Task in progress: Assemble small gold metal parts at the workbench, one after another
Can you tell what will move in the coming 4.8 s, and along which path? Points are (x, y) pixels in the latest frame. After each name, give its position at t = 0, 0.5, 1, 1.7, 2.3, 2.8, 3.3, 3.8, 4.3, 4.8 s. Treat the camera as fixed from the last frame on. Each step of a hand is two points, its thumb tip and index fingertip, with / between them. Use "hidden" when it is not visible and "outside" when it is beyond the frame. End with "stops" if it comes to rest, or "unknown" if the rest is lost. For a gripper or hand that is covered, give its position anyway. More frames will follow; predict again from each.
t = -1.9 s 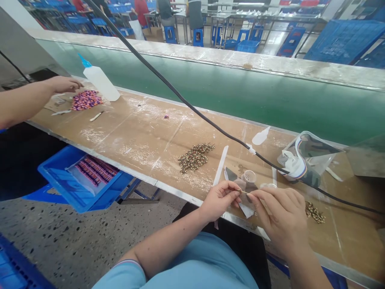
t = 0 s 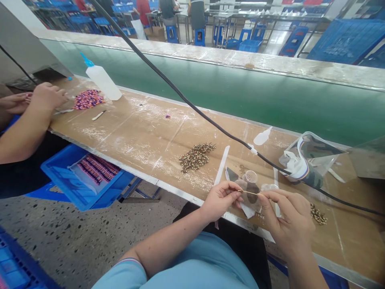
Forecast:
thin wooden glue stick: (251, 193) (256, 190) (255, 182) (256, 183) (252, 193) (250, 192) (249, 194) (250, 194) (254, 191) (255, 175)
right hand: (262, 196)/(261, 196) (268, 192)/(269, 193) (262, 179)/(265, 181) (265, 181)/(266, 183) (263, 194)/(262, 194) (260, 194)/(259, 193) (259, 200)/(259, 201) (259, 198)/(259, 197) (265, 191)/(266, 194) (258, 175)/(255, 177)

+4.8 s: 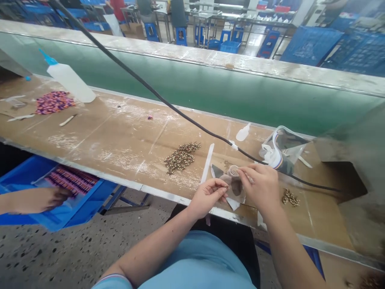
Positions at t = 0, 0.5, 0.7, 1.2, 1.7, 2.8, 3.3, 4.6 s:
thin wooden glue stick: (236, 169) (247, 196) (251, 207) (251, 207) (251, 207) hidden hidden hidden
small gold bell-shaped part: (227, 187) (228, 188) (229, 189) (229, 189) (229, 189) (238, 199) stops
small gold ring: hidden hidden hidden hidden (272, 200) (249, 204) (243, 200) (238, 202)
left hand: (230, 189)/(226, 188) (230, 190)/(226, 189) (231, 192)/(226, 189) (230, 191)/(226, 189) (230, 191)/(227, 189) (243, 200)/(236, 199) stops
right hand: (238, 169)/(237, 171) (278, 197)/(277, 202) (276, 199)/(272, 202) (272, 198)/(266, 199) (275, 201)/(272, 204) (250, 206)/(248, 207) (244, 203)/(242, 204) (243, 208)/(239, 206)

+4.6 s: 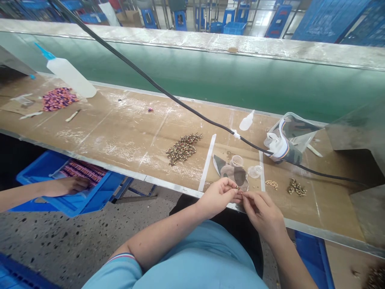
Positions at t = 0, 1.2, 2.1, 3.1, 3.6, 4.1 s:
left hand: (244, 188)/(236, 189) (243, 193)/(238, 193) (243, 194)/(238, 195) stops

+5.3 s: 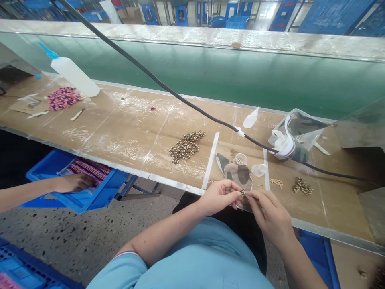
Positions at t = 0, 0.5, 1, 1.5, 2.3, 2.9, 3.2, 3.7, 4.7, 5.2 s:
small gold bell-shaped part: (243, 193) (243, 194) (243, 195) (244, 192) (239, 186) (243, 188) (242, 188) (242, 190) (246, 192) (246, 194)
small gold ring: (244, 193) (245, 194) (245, 196) (245, 193) (240, 186) (243, 188) (243, 188) (242, 190) (246, 194) (247, 195)
left hand: (248, 194)/(241, 193) (248, 195)/(242, 193) (247, 196)/(242, 194) (247, 194)/(242, 192) (242, 182)/(237, 189) (245, 189)/(240, 195) (246, 187)/(240, 197) (246, 188)/(239, 198) (251, 201)/(243, 193) (249, 197)/(242, 195)
right hand: (251, 197)/(245, 195) (251, 198)/(248, 196) (251, 198)/(247, 197) (251, 197)/(248, 196) (244, 191)/(242, 188) (246, 192)/(243, 190) (246, 192)/(243, 188) (246, 195)/(241, 188) (246, 201)/(245, 189) (246, 198)/(246, 197)

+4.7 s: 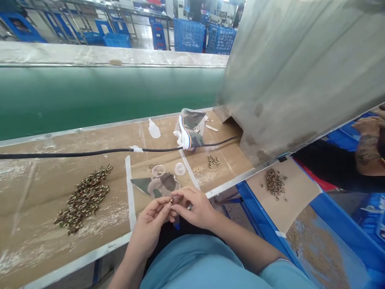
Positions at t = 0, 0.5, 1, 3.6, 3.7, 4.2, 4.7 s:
left hand: (176, 205)/(173, 201) (177, 201)/(173, 203) (172, 207)/(174, 209) (175, 206)/(177, 204) stops
right hand: (173, 208)/(170, 197) (176, 203)/(179, 201) (178, 205)/(175, 205) (279, 179)/(281, 187) (264, 180)/(268, 183) (187, 182)/(187, 184) (185, 182)/(189, 185)

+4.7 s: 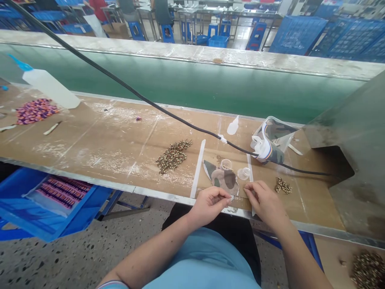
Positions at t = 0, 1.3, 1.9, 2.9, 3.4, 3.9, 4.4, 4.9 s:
thin wooden glue stick: (240, 197) hidden (245, 197) (228, 167) (226, 166) (232, 166) (228, 172) (224, 174)
left hand: (232, 200)/(231, 201) (173, 168)/(178, 167) (175, 165)/(178, 168) (221, 176)/(220, 177) (219, 174)/(218, 174) stops

